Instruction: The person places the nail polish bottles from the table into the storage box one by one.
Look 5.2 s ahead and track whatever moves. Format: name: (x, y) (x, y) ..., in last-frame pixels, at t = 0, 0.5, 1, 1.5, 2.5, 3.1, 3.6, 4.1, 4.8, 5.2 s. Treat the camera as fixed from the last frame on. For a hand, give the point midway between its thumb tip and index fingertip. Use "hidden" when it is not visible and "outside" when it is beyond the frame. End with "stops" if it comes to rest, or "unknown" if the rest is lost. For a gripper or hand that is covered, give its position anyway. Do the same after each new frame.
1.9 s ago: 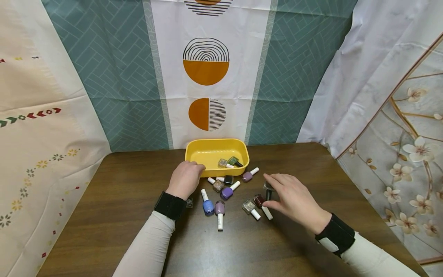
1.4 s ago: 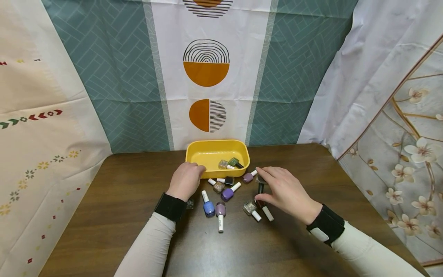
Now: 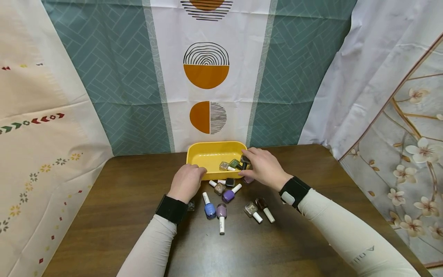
gray glitter nail polish bottle with black cap: (244, 161) (239, 156) (235, 156) (234, 157) (235, 159) stops
right hand: (238, 163) (233, 159) (229, 159) (229, 160) (230, 164) (230, 165) (231, 165) (231, 166) (228, 157) (232, 158)

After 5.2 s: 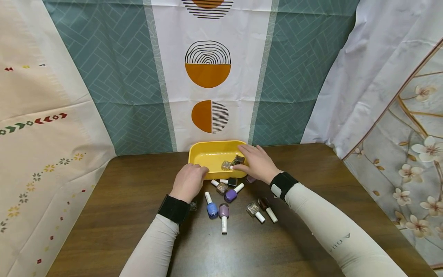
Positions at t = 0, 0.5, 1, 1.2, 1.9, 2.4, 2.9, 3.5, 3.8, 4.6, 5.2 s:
right hand: (234, 157) (240, 163) (248, 172) unknown

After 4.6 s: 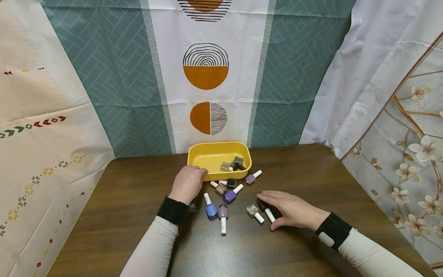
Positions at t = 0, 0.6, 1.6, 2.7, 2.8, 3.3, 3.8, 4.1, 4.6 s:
dark red nail polish bottle with white cap: (265, 207) hidden (267, 208) (266, 199) (266, 198) (263, 190) (256, 185) (252, 183) (244, 174)

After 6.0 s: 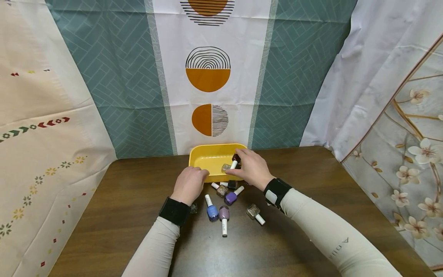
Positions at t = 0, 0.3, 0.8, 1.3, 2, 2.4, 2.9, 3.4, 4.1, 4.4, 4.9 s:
right hand: (229, 162) (228, 161) (224, 160) (224, 163) (224, 163) (225, 164) (225, 165) (228, 160) (242, 163) (248, 168) (256, 175)

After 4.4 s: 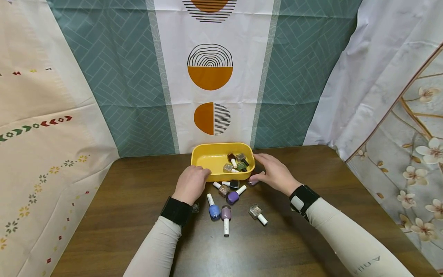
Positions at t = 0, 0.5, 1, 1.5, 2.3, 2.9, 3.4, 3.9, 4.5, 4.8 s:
right hand: (250, 167) (258, 175) (259, 178) (258, 177) (258, 178) (259, 181) (260, 183) (262, 184) (265, 185) (266, 186)

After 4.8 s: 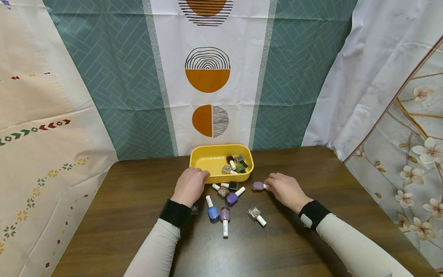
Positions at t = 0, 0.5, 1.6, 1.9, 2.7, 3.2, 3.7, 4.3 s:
mauve nail polish bottle with white cap: (259, 186) (260, 186) (248, 174) (243, 169) (236, 160) stops
right hand: (265, 188) (266, 189) (254, 176) (249, 173) (241, 163) (241, 164) (238, 165) (237, 165)

